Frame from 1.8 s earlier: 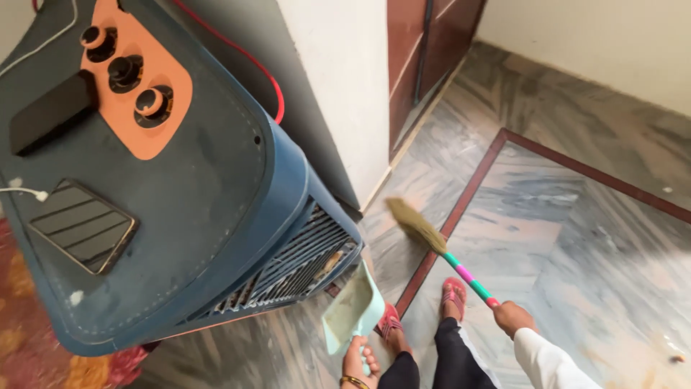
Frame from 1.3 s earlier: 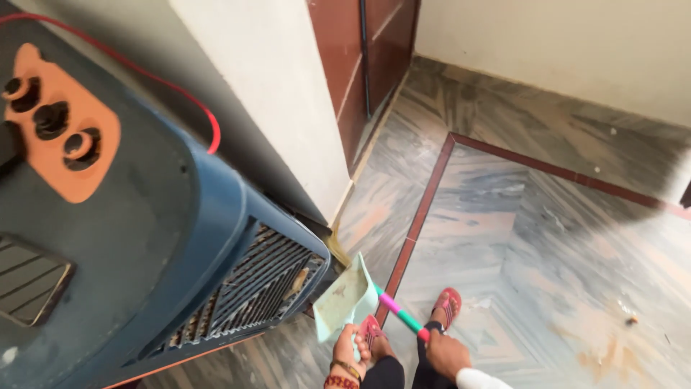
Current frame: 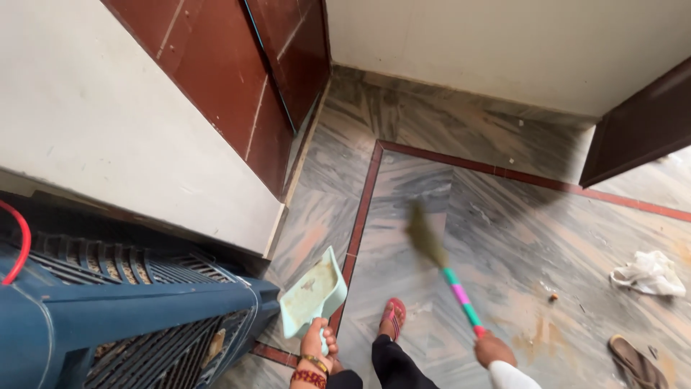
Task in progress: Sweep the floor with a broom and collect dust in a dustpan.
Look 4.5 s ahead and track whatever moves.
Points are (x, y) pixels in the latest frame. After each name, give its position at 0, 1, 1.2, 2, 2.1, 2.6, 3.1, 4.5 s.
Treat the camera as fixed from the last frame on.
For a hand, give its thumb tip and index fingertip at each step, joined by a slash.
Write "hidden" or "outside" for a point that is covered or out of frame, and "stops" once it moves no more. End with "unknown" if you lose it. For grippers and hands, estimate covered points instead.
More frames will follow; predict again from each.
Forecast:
grass broom with pink and green handle: (449, 276) (404, 247) (452, 247) (322, 235) (328, 223) (328, 210) (445, 208) (319, 122)
pale mint plastic dustpan: (313, 296) (301, 296) (301, 285) (281, 240) (274, 236) (278, 210) (277, 201) (279, 144)
left hand: (325, 318)/(324, 322) (315, 315)/(315, 319) (316, 308)/(316, 313) (298, 259)/(298, 263) (290, 256)/(291, 261) (290, 229)/(291, 233) (289, 219)/(289, 223) (289, 164)/(291, 169)
right hand: (475, 338)/(481, 334) (438, 295)/(440, 305) (455, 295)/(460, 298) (366, 280)/(368, 271) (367, 278)/(371, 268) (363, 256)/(367, 253) (432, 266)/(433, 268) (350, 152)/(353, 152)

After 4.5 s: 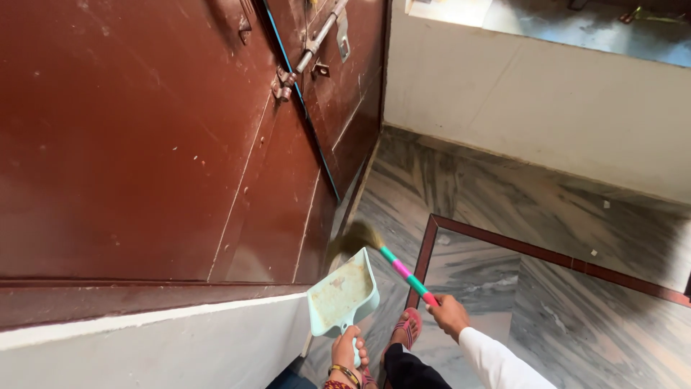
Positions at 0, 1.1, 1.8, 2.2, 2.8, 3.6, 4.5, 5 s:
grass broom with pink and green handle: (388, 256) (398, 317) (410, 269) (405, 251) (416, 311) (398, 309) (415, 290) (484, 236)
pale mint plastic dustpan: (342, 295) (338, 309) (336, 318) (338, 303) (335, 307) (361, 308) (386, 267) (383, 252)
left hand: (356, 328)/(356, 332) (345, 339)/(345, 344) (343, 348)/(345, 352) (347, 339)/(347, 343) (342, 339)/(343, 344) (370, 341)/(368, 344) (390, 302)/(388, 308) (385, 274)/(384, 278)
right hand: (427, 308)/(429, 302) (488, 360)/(480, 344) (491, 333)/(485, 320) (449, 289)/(454, 289) outside/(477, 366) (459, 376)/(462, 357) (449, 345)/(453, 331) (478, 293)/(482, 296)

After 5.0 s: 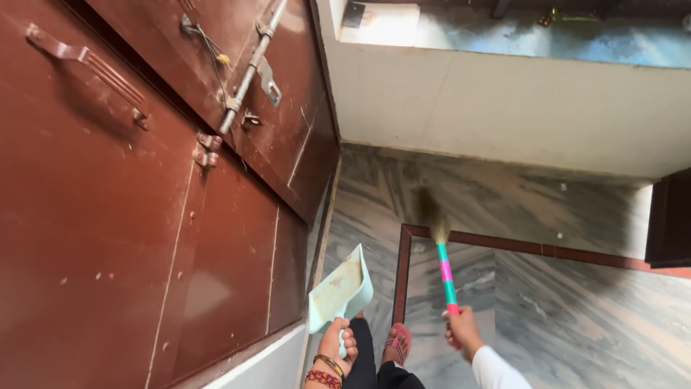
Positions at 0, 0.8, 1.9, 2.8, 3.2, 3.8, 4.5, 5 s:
grass broom with pink and green handle: (442, 251) (391, 217) (389, 203) (421, 182) (392, 189) (421, 188) (463, 173) (407, 170)
pale mint plastic dustpan: (340, 292) (314, 248) (300, 238) (320, 207) (352, 196) (359, 202) (370, 208) (366, 197)
left hand: (345, 315)/(345, 320) (322, 278)/(320, 282) (307, 268)/(305, 273) (334, 236)/(330, 240) (366, 223)/(363, 227) (374, 227)/(370, 231) (386, 234)/(382, 240) (380, 223)/(376, 228)
right hand: (444, 311)/(449, 312) (385, 286)/(390, 287) (387, 250)/(392, 252) (407, 230)/(412, 231) (412, 234)/(411, 219) (441, 255)/(442, 243) (477, 222)/(479, 221) (438, 233)/(440, 226)

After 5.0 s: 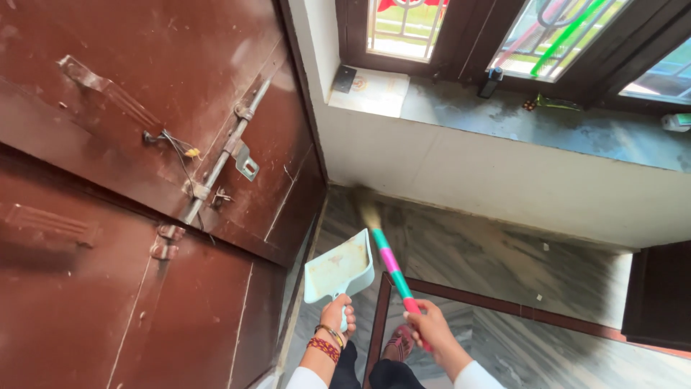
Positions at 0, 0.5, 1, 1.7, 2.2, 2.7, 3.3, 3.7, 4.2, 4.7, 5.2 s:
grass broom with pink and green handle: (382, 243) (429, 238) (377, 244) (413, 266) (412, 317) (427, 280) (438, 292) (388, 262) (430, 221) (426, 250) (514, 248)
pale mint plastic dustpan: (339, 269) (321, 259) (328, 251) (324, 253) (333, 253) (339, 251) (328, 250) (331, 239) (333, 245) (371, 242) (379, 246)
left hand: (350, 299)/(346, 303) (329, 287)/(326, 291) (333, 279)/(330, 282) (330, 281)/(327, 285) (337, 284)/(334, 287) (343, 279)/(339, 282) (335, 278)/(331, 281) (337, 267)/(334, 270) (338, 272)/(336, 275) (375, 272)/(372, 275) (380, 277)/(378, 280)
right hand: (407, 315)/(410, 305) (438, 294)/(441, 292) (397, 326)/(402, 310) (408, 350)/(422, 340) (433, 384)/(435, 383) (430, 371)/(441, 365) (435, 335)/(436, 339) (399, 328)/(401, 336) (442, 272)/(442, 278) (440, 339)/(447, 328) (517, 317)/(520, 312)

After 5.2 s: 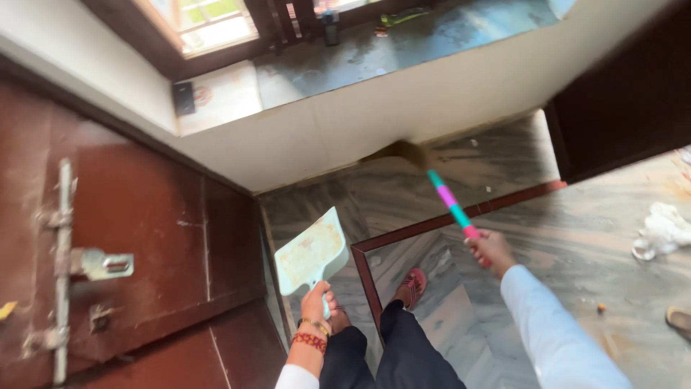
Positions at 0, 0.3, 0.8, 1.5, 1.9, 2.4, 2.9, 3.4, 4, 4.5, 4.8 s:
grass broom with pink and green handle: (435, 180) (451, 197) (379, 269) (424, 238) (402, 232) (493, 217) (395, 199) (486, 201) (428, 267) (470, 235) (368, 271)
pale mint plastic dustpan: (311, 254) (321, 254) (370, 193) (360, 195) (353, 196) (362, 195) (355, 192) (354, 193) (365, 183) (367, 186) (359, 193)
left hand: (327, 283)/(327, 286) (334, 278)/(334, 282) (378, 218)/(375, 222) (371, 218)/(369, 222) (366, 220)/(365, 223) (376, 219)/(373, 222) (369, 215)/(368, 219) (369, 216)/(368, 220) (378, 208)/(375, 211) (379, 211)/(378, 214) (370, 217)/(370, 221)
right hand: (465, 243)/(466, 235) (468, 276)/(468, 269) (431, 315)/(433, 307) (489, 322)/(489, 305) (448, 281)/(451, 273) (535, 298)/(536, 287) (467, 256)/(463, 236) (517, 281)/(521, 274) (492, 319)/(489, 313) (520, 335)/(523, 315) (436, 304)/(436, 296)

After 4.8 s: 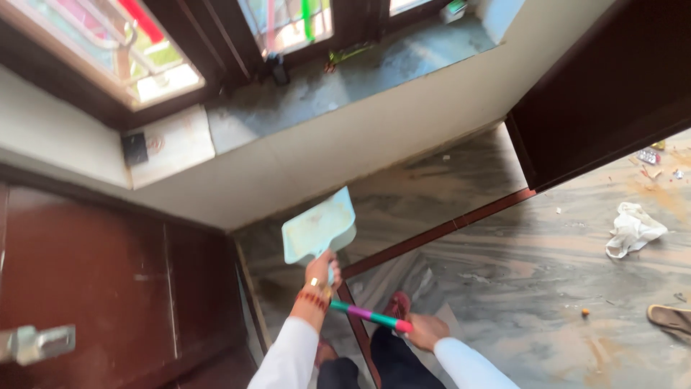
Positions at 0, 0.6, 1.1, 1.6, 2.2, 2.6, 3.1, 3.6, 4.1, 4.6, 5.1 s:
grass broom with pink and green handle: (339, 306) (449, 224) (356, 306) (478, 249) (339, 260) (403, 209) (363, 272) (325, 286) (454, 281) (399, 311) (463, 309)
pale mint plastic dustpan: (320, 228) (316, 236) (338, 214) (326, 221) (314, 221) (313, 231) (334, 224) (287, 242) (331, 231) (372, 235) (385, 232)
left hand: (333, 251)/(332, 255) (327, 267)/(324, 269) (350, 244)/(348, 246) (339, 251)/(336, 253) (329, 250)/(326, 255) (327, 259)/(324, 262) (348, 253)/(346, 256) (304, 274)/(302, 277) (342, 263)/(339, 265) (377, 268)/(375, 270) (391, 265)/(388, 267)
right hand: (409, 333)/(410, 324) (456, 279)/(464, 285) (424, 345)/(428, 341) (508, 331)/(507, 328) (372, 291)/(376, 276) (437, 268)/(437, 263) (414, 341)/(416, 330) (359, 326)/(363, 327) (481, 367)/(482, 365) (447, 381)/(452, 376) outside

